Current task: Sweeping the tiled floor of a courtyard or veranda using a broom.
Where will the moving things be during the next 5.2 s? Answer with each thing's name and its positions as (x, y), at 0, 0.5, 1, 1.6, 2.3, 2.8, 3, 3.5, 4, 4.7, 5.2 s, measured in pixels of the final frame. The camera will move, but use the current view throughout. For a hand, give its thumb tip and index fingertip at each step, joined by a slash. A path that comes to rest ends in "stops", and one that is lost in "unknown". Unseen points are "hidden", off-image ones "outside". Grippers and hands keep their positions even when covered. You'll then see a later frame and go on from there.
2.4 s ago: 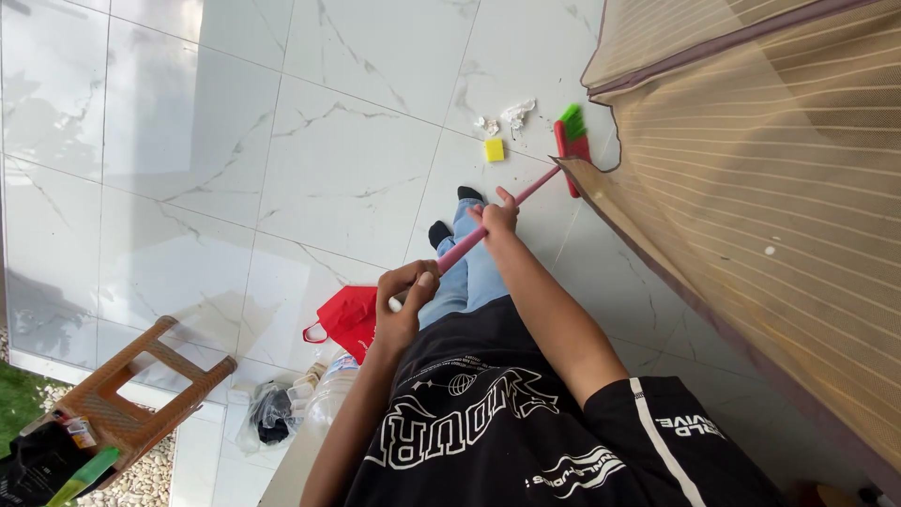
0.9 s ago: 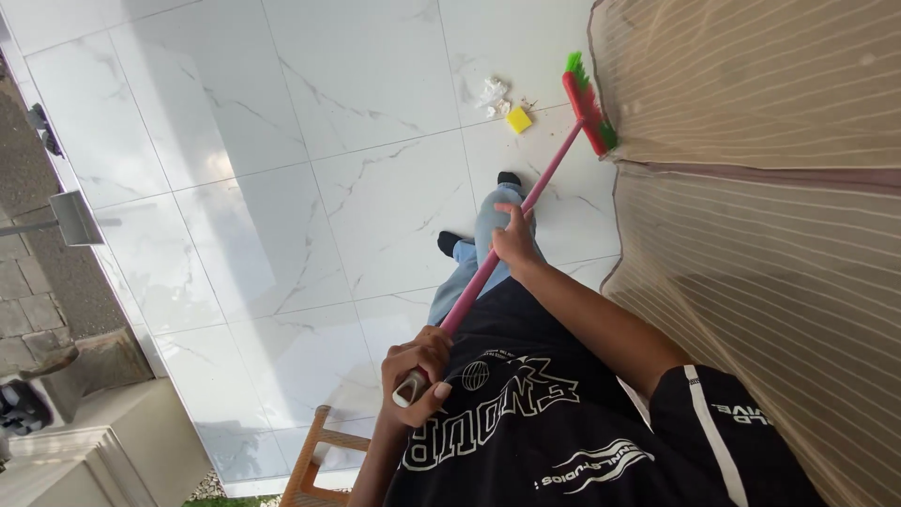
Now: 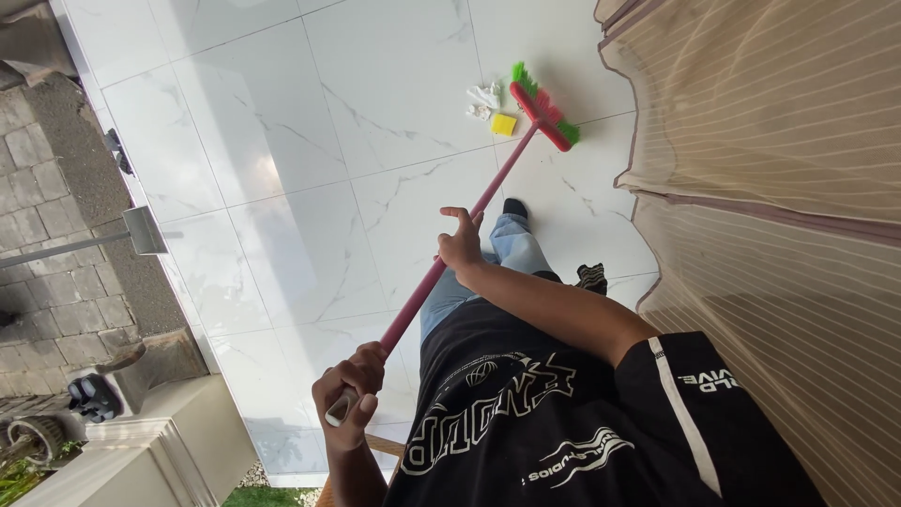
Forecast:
pink-handled broom with red and green head: (496, 184) (468, 155) (394, 227) (589, 358) (512, 296) (534, 321) (593, 315) (471, 203) (472, 155) (428, 197) (289, 212)
yellow sponge: (503, 124) (503, 124) (454, 173) (471, 150) (471, 150) (471, 150) (471, 150) (471, 150) (471, 150) (471, 150) (289, 170)
crumpled white tissue: (483, 100) (483, 100) (362, 231) (453, 132) (453, 132) (453, 132) (453, 132) (453, 132) (453, 132) (453, 132) (280, 149)
left hand: (372, 393)/(360, 397) (369, 301)/(365, 318) (251, 426)/(240, 432) (437, 474)/(413, 455) (386, 424)/(364, 435) (379, 500)/(343, 479) (467, 429)/(434, 414) (370, 325)/(344, 344) (340, 365)/(294, 380) (294, 298)/(262, 313) (112, 389)/(81, 390)
right hand: (446, 239)/(444, 208) (437, 202)/(428, 170) (361, 265)/(356, 232) (528, 327)/(547, 300) (448, 291)/(460, 261) (482, 309)/(505, 285) (547, 299)/(569, 278) (434, 226)/(435, 205) (439, 210)/(442, 183) (417, 227)/(433, 203) (312, 241)/(330, 213)

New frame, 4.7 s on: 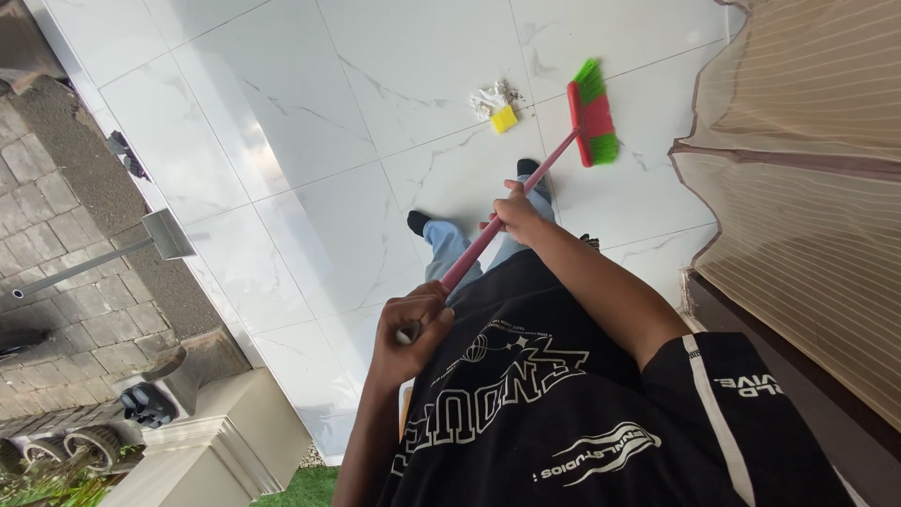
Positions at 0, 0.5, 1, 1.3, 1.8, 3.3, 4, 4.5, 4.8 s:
pink-handled broom with red and green head: (536, 176) (399, 210) (585, 79) (542, 99) (452, 147) outside outside (571, 46) (537, 47)
yellow sponge: (503, 118) (398, 163) (477, 111) stops
crumpled white tissue: (487, 100) (387, 140) (471, 84) stops
left hand: (449, 310)/(419, 330) (280, 428)/(245, 432) (475, 244)/(437, 254) (438, 226)/(420, 245) (361, 383)/(338, 403) (625, 110)/(608, 158) (706, 53)/(668, 98) (549, 194)/(562, 206) (630, 227)/(603, 273)
right hand: (497, 207)/(507, 179) (396, 234)/(408, 202) (560, 112)/(575, 101) (512, 137)/(536, 121) (431, 204)/(460, 174) (569, 75)/(564, 76) (645, 18)/(644, 16) (543, 119)/(542, 121) (517, 133)/(519, 124)

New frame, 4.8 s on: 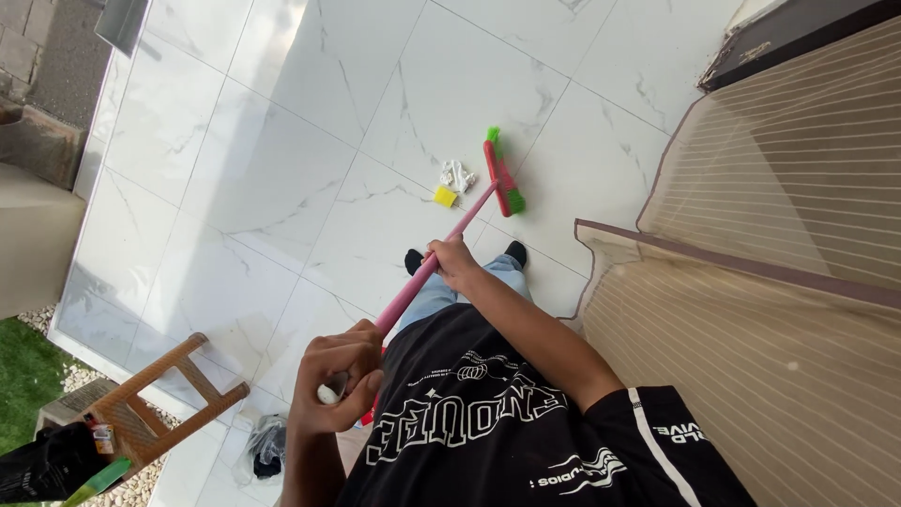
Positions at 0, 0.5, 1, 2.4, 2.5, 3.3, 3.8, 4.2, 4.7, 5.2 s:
pink-handled broom with red and green head: (465, 221) (580, 183) (644, 60) (625, 234) (628, 244) (429, 172) (404, 162) (364, 205) (361, 343) (343, 214)
left hand: (378, 374)/(344, 386) (521, 382)/(492, 378) (567, 205)/(538, 210) (554, 389)/(522, 388) (560, 352)/(527, 357) (237, 254)/(231, 246) (237, 183)/(210, 197) (112, 246)/(94, 225) (201, 367)/(195, 329) (194, 149)/(171, 139)
right hand: (432, 246)/(439, 241) (532, 208)/(544, 203) (600, 106)/(611, 100) (577, 255)/(582, 250) (582, 254)/(588, 250) (436, 212)/(445, 207) (395, 193)/(430, 194) (365, 218)/(399, 216) (383, 325)/(386, 324) (358, 205)/(367, 210)

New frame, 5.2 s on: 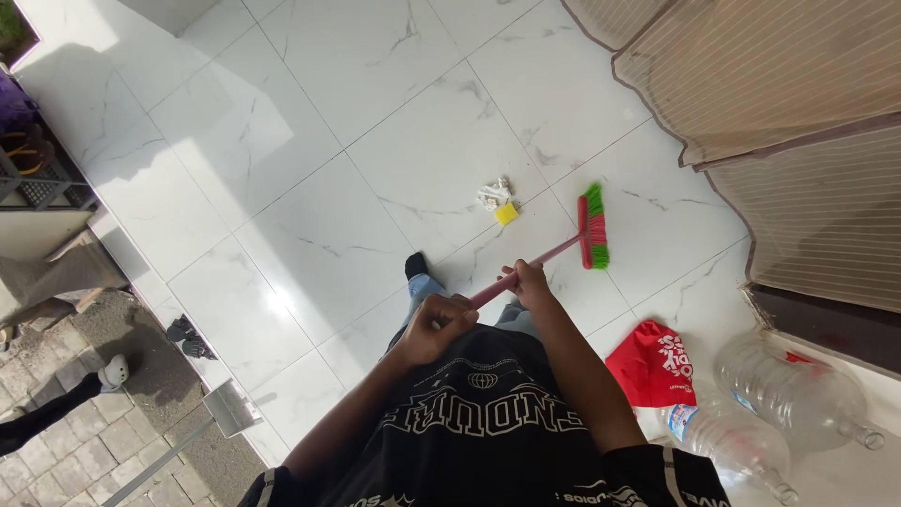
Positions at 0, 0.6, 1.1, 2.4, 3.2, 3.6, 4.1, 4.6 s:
pink-handled broom with red and green head: (542, 259) (544, 307) (586, 275) (539, 134) (520, 148) (539, 130) (534, 242) (503, 215)
left hand: (475, 314)/(452, 333) (479, 328)/(448, 300) (534, 303)/(538, 286) (493, 226)/(490, 209) (462, 212)/(462, 198) (489, 183)/(487, 165) (483, 277)/(483, 268) (439, 261)/(441, 244)
right hand: (515, 264)/(520, 262) (532, 303)/(528, 303) (558, 282)/(551, 282) (520, 280)/(491, 258) (452, 295)/(423, 268) (448, 279)/(422, 260) (381, 350)/(366, 326) (341, 370)/(325, 351)

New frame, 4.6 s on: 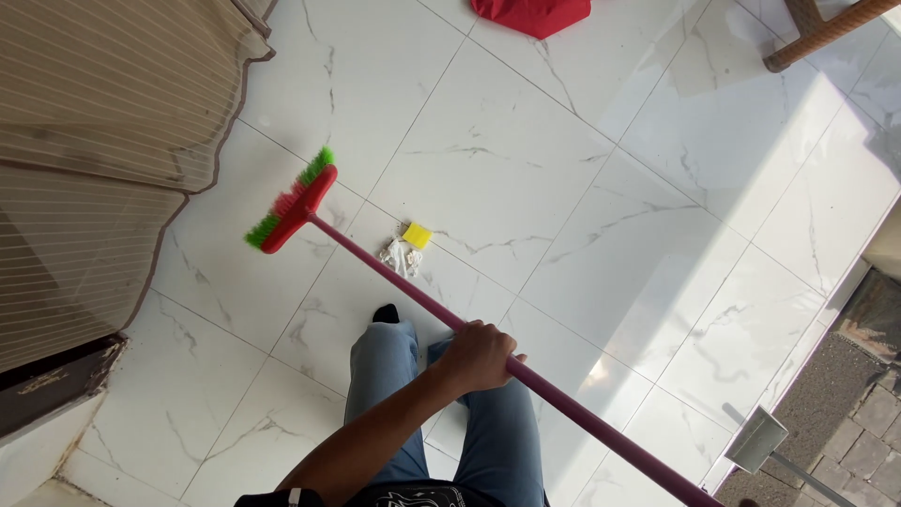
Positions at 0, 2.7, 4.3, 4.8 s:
pink-handled broom with red and green head: (422, 299) (418, 224) (465, 256) (630, 291)
left hand: (523, 362)/(498, 368) (455, 249)/(445, 256) (534, 310)/(522, 304) (641, 352)/(631, 349)
right hand: (785, 505)/outside (634, 374)/(602, 398) unknown

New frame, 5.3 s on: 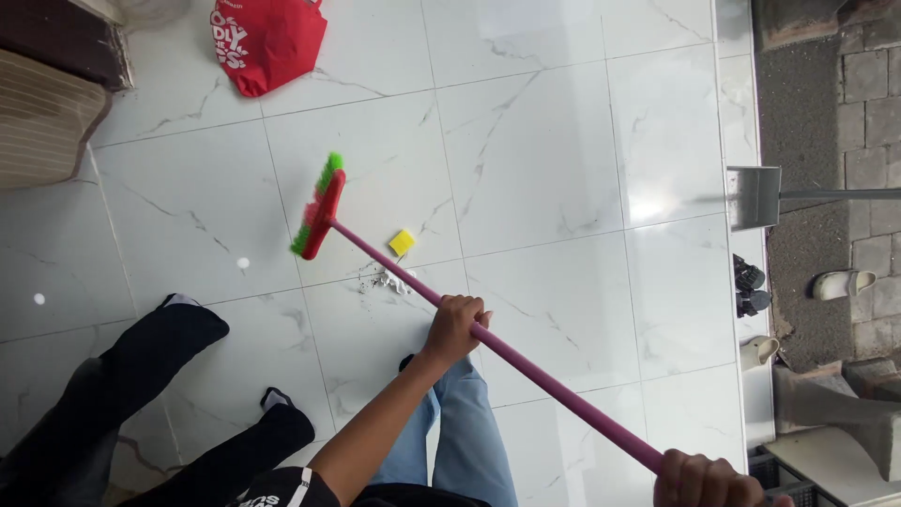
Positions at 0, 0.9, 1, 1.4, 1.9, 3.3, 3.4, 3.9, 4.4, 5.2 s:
pink-handled broom with red and green head: (415, 283) (558, 305) (541, 311) (290, 264) (262, 237) (463, 153) (448, 153) (386, 12) (544, 102) outside
yellow sponge: (401, 242) (606, 225) (618, 222) (543, 192) stops
crumpled white tissue: (393, 282) (532, 297) (521, 298) (454, 255) stops
left hand: (489, 312)/(475, 318) (568, 330)/(553, 335) (556, 341)/(538, 344) (357, 290)/(343, 290) (339, 265)/(341, 267) (475, 250)/(484, 247) (467, 243)/(475, 240) (411, 120)/(416, 116) (519, 211)/(524, 214) (454, 78)/(464, 75)
right hand: (763, 477)/outside outside outside (505, 487)/outside (280, 389)/(260, 432) (629, 442)/(566, 459) (656, 456)/(583, 477) (543, 108)/(496, 146) (652, 368)/(600, 397) (579, 37)/(510, 52)

